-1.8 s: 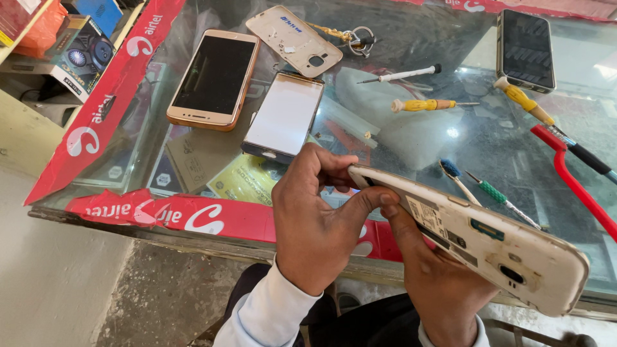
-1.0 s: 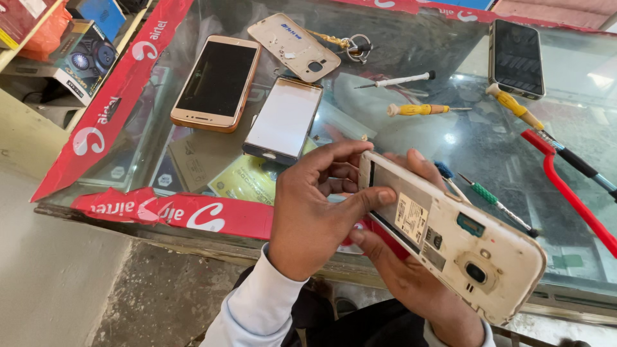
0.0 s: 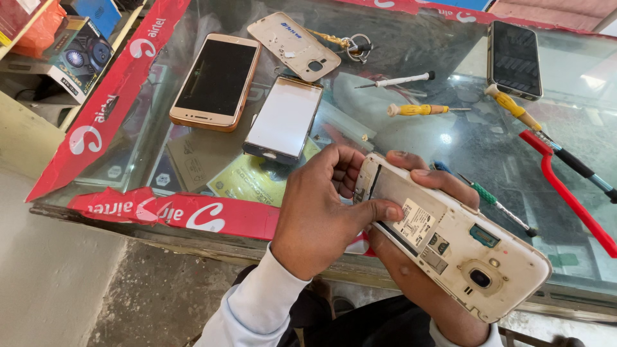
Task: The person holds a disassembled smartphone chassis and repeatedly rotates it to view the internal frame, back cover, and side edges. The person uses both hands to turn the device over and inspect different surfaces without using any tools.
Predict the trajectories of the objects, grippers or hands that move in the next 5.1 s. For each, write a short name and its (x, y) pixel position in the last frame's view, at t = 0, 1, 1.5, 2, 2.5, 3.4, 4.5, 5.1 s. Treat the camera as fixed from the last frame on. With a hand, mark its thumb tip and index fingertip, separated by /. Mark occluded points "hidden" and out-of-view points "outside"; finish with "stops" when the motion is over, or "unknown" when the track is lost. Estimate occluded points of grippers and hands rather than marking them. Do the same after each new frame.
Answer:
disassembled white smartphone chassis: (443, 235) (440, 243) (437, 240) (464, 223) (461, 168) (437, 158) (457, 211) (456, 214)
left hand: (404, 212)/(368, 172) (393, 202)/(367, 164) (392, 201)/(362, 165) (384, 189)/(375, 152) (387, 224)/(408, 191) (396, 229)/(412, 204) (397, 186)/(369, 155) (397, 183)/(357, 162)
right hand: (363, 234)/(422, 176) (364, 231)/(414, 186) (362, 231)/(410, 182) (367, 232)/(424, 161) (447, 198)/(427, 149) (473, 188)/(411, 159) (402, 206)/(418, 189) (392, 211)/(422, 191)

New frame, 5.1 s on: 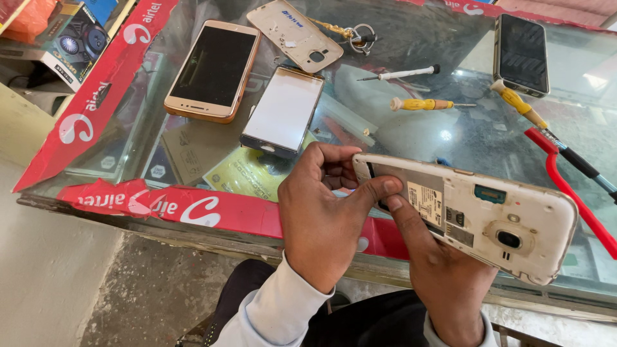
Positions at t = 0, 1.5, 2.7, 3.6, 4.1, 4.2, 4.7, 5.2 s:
disassembled white smartphone chassis: (457, 212) (442, 233) (455, 225) (438, 241) (426, 211) (431, 213) (436, 210) (429, 213)
left hand: (398, 180)/(357, 157) (380, 189)/(358, 155) (389, 188)/(363, 151) (378, 180)/(379, 149) (425, 180)/(445, 117) (436, 186)/(454, 117) (435, 182)/(447, 120) (431, 185)/(433, 121)
right hand: (392, 207)/(423, 188) (383, 222)/(393, 206) (388, 215)/(408, 201) (425, 226)/(419, 177) (439, 236)/(387, 172) (458, 241)/(401, 166) (467, 218)/(413, 165) (451, 224)/(398, 182)

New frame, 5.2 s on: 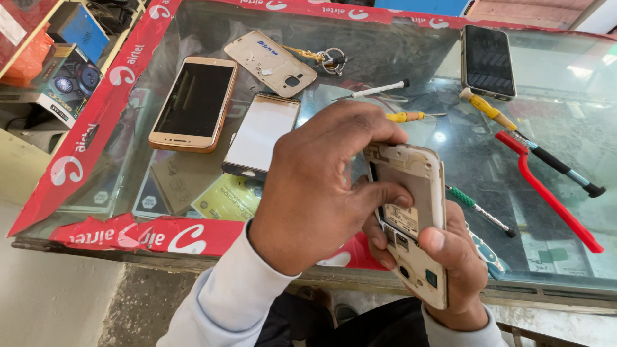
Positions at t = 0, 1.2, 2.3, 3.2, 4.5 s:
disassembled white smartphone chassis: (409, 222) (387, 271) (372, 206) (353, 205) (396, 219)
left hand: (407, 195)/(399, 136) (394, 266)/(375, 206) (338, 224)/(334, 181) (309, 156)/(296, 140) (359, 182)/(372, 175)
right hand: (429, 231)/(381, 193) (370, 315)/(386, 215) (320, 238)/(399, 155) (360, 213)/(356, 191) (379, 208)/(382, 183)

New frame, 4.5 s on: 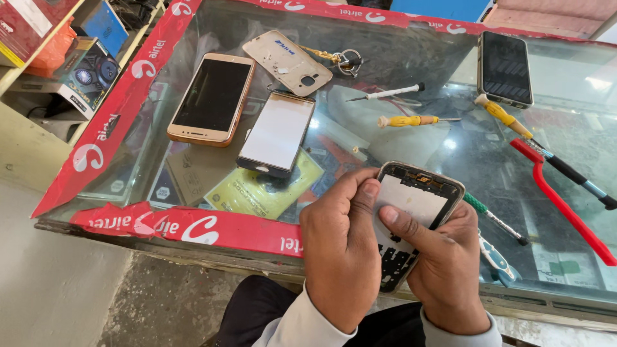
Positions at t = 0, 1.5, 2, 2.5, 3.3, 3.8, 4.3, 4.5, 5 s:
disassembled white smartphone chassis: (405, 222) (427, 211) (440, 201) (423, 193) (382, 197) (378, 209) (380, 196) (382, 194) (381, 164)
left hand: (370, 183)/(383, 176) (390, 204)/(391, 188) (402, 209)/(417, 189) (366, 199)/(363, 166) (318, 142)/(342, 171) (312, 149)/(337, 169) (315, 144)/(337, 160) (312, 148)/(324, 179) (298, 156)/(305, 142)
right hand: (388, 210)/(393, 185) (420, 234)/(425, 184) (415, 231)/(445, 211) (422, 199)/(435, 158) (456, 178)/(424, 185) (454, 200)/(426, 223) (458, 166)/(428, 162) (471, 163)/(433, 154) (469, 182)/(433, 163)

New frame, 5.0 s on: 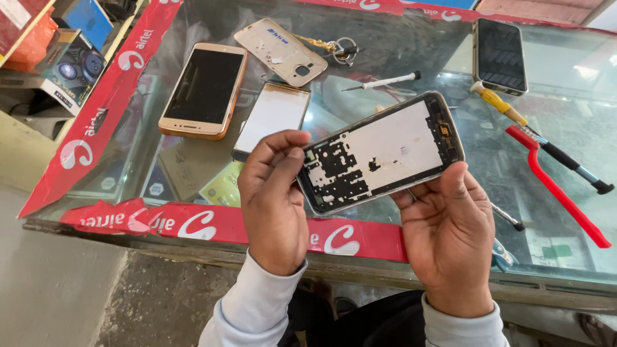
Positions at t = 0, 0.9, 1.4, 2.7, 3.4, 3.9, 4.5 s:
disassembled white smartphone chassis: (378, 154) (364, 192) (360, 188) (378, 208) (379, 204) (370, 213) (366, 212)
left hand: (295, 148)/(301, 133) (324, 141)/(355, 154) (316, 147)/(341, 137) (352, 171)/(358, 133) (367, 186)/(357, 125) (360, 185)/(343, 143) (361, 186)/(347, 139)
right hand: (466, 170)/(430, 152) (416, 170)/(388, 165) (396, 158)/(367, 156) (368, 226)/(340, 179) (375, 232)/(343, 165) (361, 237)/(343, 167) (353, 240)/(348, 165)

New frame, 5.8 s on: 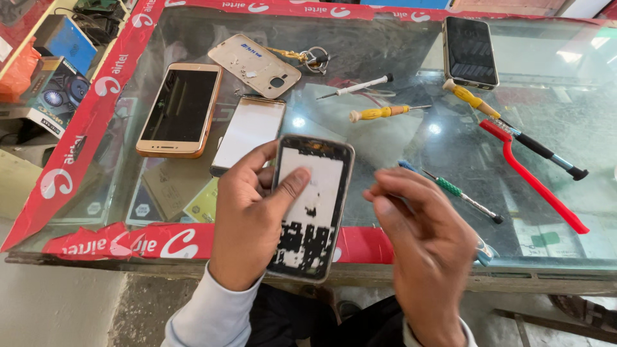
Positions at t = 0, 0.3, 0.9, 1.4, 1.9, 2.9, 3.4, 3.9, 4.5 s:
disassembled white smartphone chassis: (308, 208) (320, 226) (356, 237) (363, 235) (368, 240) (371, 247) (364, 251) (366, 244) (372, 241)
left hand: (308, 169)/(308, 145) (332, 194)/(334, 165) (331, 197)/(354, 200) (326, 202)/(339, 234) (326, 212)/(338, 241) (337, 230)/(344, 257) (352, 243)/(327, 267) (348, 223)/(331, 253) (331, 226)/(357, 231)
right hand: (383, 201)/(385, 180) (508, 198)/(520, 176) (403, 222)/(371, 211) (430, 218)/(390, 204) (441, 229)/(382, 227) (413, 222)/(384, 255) (401, 220)/(372, 251) (420, 242)/(386, 248) (435, 233)/(402, 241)

